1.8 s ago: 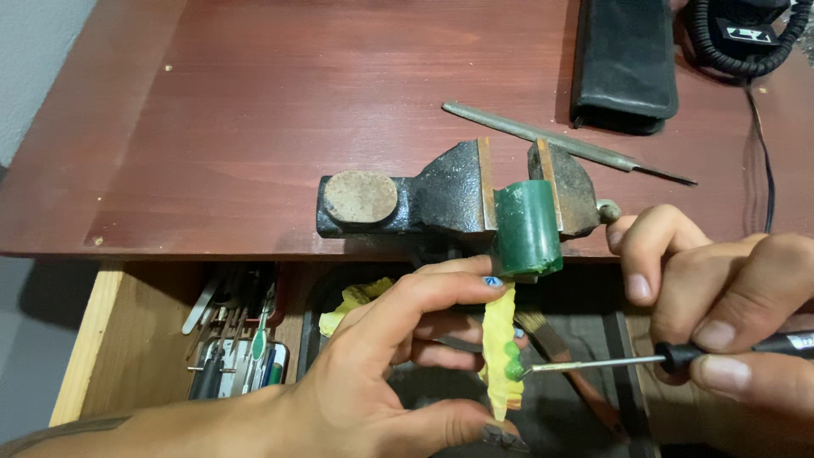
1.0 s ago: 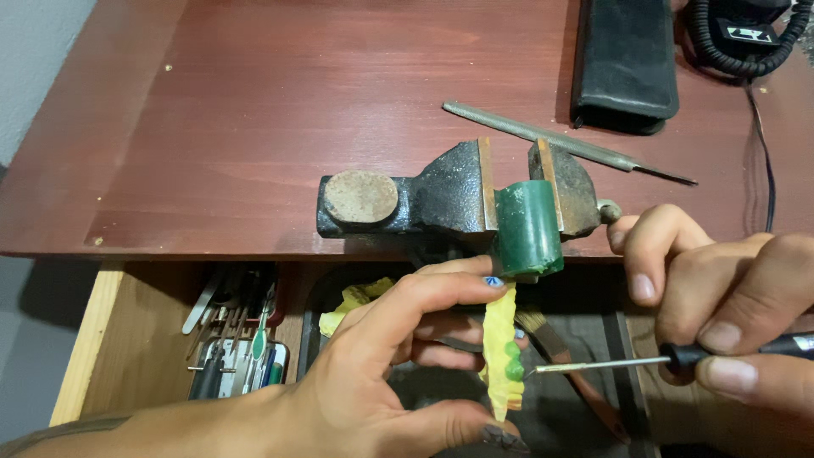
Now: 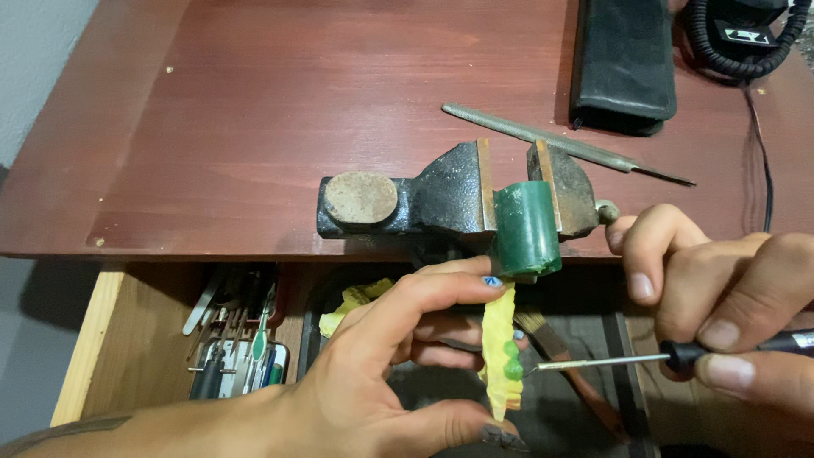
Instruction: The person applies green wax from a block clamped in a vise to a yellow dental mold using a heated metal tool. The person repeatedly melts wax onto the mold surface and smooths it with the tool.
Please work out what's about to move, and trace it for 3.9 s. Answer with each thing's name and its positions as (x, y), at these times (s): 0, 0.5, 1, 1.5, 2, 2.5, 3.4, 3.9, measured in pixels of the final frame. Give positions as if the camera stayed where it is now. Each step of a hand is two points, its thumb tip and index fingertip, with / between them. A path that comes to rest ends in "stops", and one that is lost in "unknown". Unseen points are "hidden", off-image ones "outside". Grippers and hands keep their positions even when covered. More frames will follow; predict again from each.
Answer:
black-handled heated wax pen: (679, 356) (712, 307) (708, 287) stops
right hand: (707, 363)/(730, 339) (745, 316)/(767, 298) (741, 303)/(768, 283) (738, 303)/(771, 285) (746, 307)/(771, 287) stops

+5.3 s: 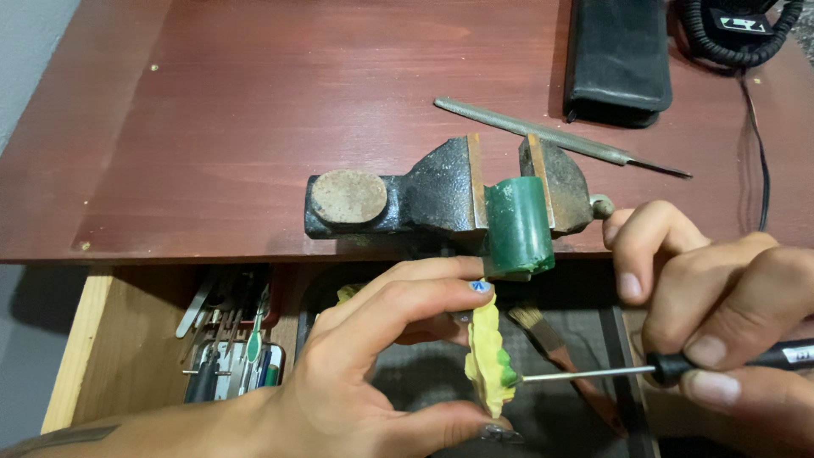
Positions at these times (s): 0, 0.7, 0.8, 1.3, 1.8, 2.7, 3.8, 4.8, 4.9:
right hand: (698, 382)/(721, 353) (702, 376)/(719, 346) (700, 375)/(717, 346) (693, 366)/(714, 339) (693, 367)/(704, 339) (686, 368)/(702, 339) (685, 366)/(705, 337) (697, 371)/(711, 341) (691, 368)/(708, 339)

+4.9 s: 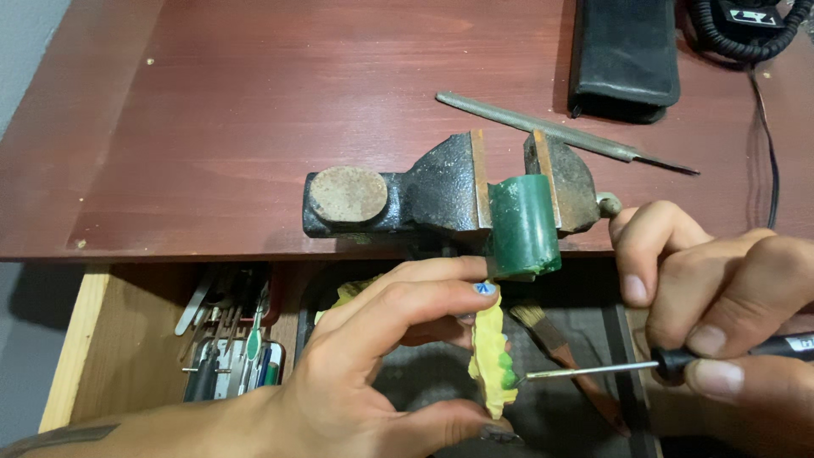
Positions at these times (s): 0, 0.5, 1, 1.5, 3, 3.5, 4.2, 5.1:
black-handled heated wax pen: (669, 364) (669, 360) (671, 361) (673, 360) (666, 357) (668, 358) (669, 347) (707, 283)
right hand: (701, 373)/(719, 343) (702, 365)/(717, 341) (702, 366)/(718, 345) (701, 365)/(721, 341) (693, 362)/(709, 344) (701, 357)/(715, 344) (700, 351)/(718, 333) (745, 303)/(777, 287)

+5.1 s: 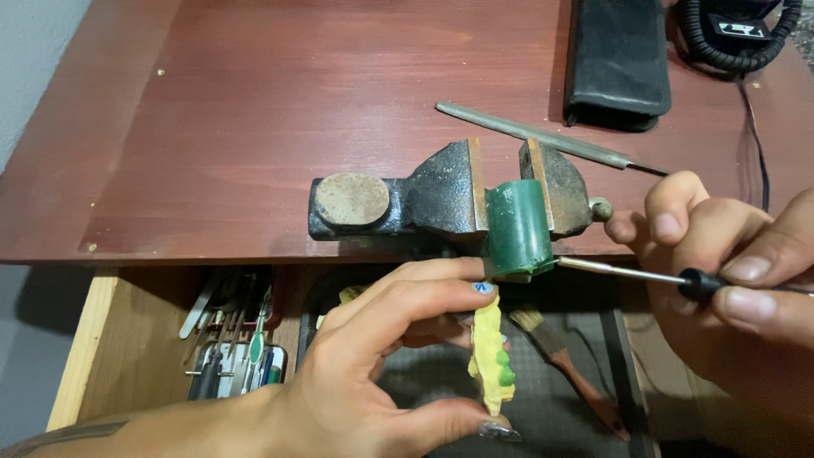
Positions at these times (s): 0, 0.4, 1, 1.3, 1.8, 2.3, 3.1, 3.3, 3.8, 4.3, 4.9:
black-handled heated wax pen: (692, 284) (690, 284) (689, 284) (689, 283) (690, 282) (690, 284) (684, 330) (667, 347) (653, 350) stops
right hand: (728, 302)/(755, 286) (728, 302)/(755, 283) (730, 304)/(749, 284) (725, 301)/(755, 283) (727, 302)/(754, 282) (732, 308)/(755, 284) (726, 340)/(736, 317) (702, 354)/(716, 334) (685, 359)/(703, 339) (687, 367)/(702, 339) (689, 359)/(708, 336)

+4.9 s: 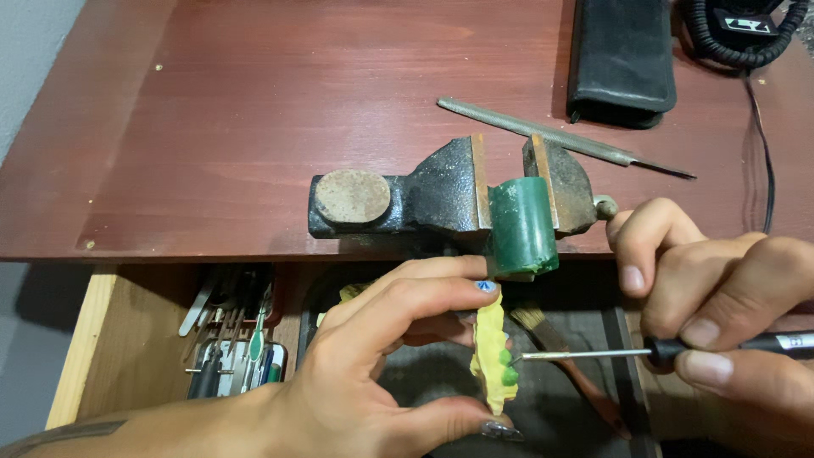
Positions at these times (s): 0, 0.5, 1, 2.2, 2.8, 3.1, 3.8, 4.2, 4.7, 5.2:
right hand: (695, 359)/(715, 336) (706, 361)/(718, 338) (702, 365)/(712, 337) (688, 339)/(696, 327) (684, 341)/(699, 324) (686, 342)/(697, 323) (689, 344)/(699, 324) stops

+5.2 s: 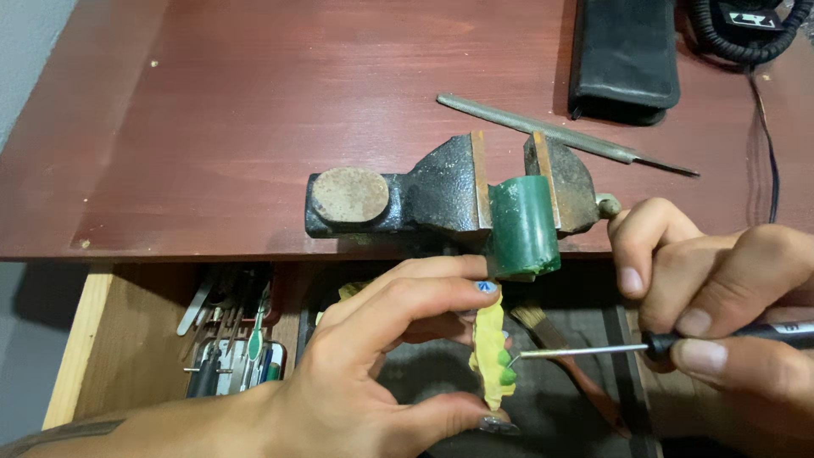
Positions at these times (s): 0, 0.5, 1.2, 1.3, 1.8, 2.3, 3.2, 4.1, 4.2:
yellow dental mold: (491, 347) (491, 347) (489, 362) (488, 369) (486, 350) stops
black-handled heated wax pen: (660, 346) (664, 345) (720, 285) (719, 278) stops
left hand: (491, 402)/(487, 293) (492, 408)/(485, 291) (491, 413)/(500, 293) (497, 415)/(510, 304) (495, 403)/(496, 289) stops
right hand: (694, 347)/(706, 331) (699, 345)/(714, 328) (756, 301)/(791, 280) (756, 296)/(786, 276) (751, 298)/(782, 273) (750, 295)/(783, 277) (744, 292)/(778, 275) (753, 295)/(784, 275) (753, 295)/(785, 275)

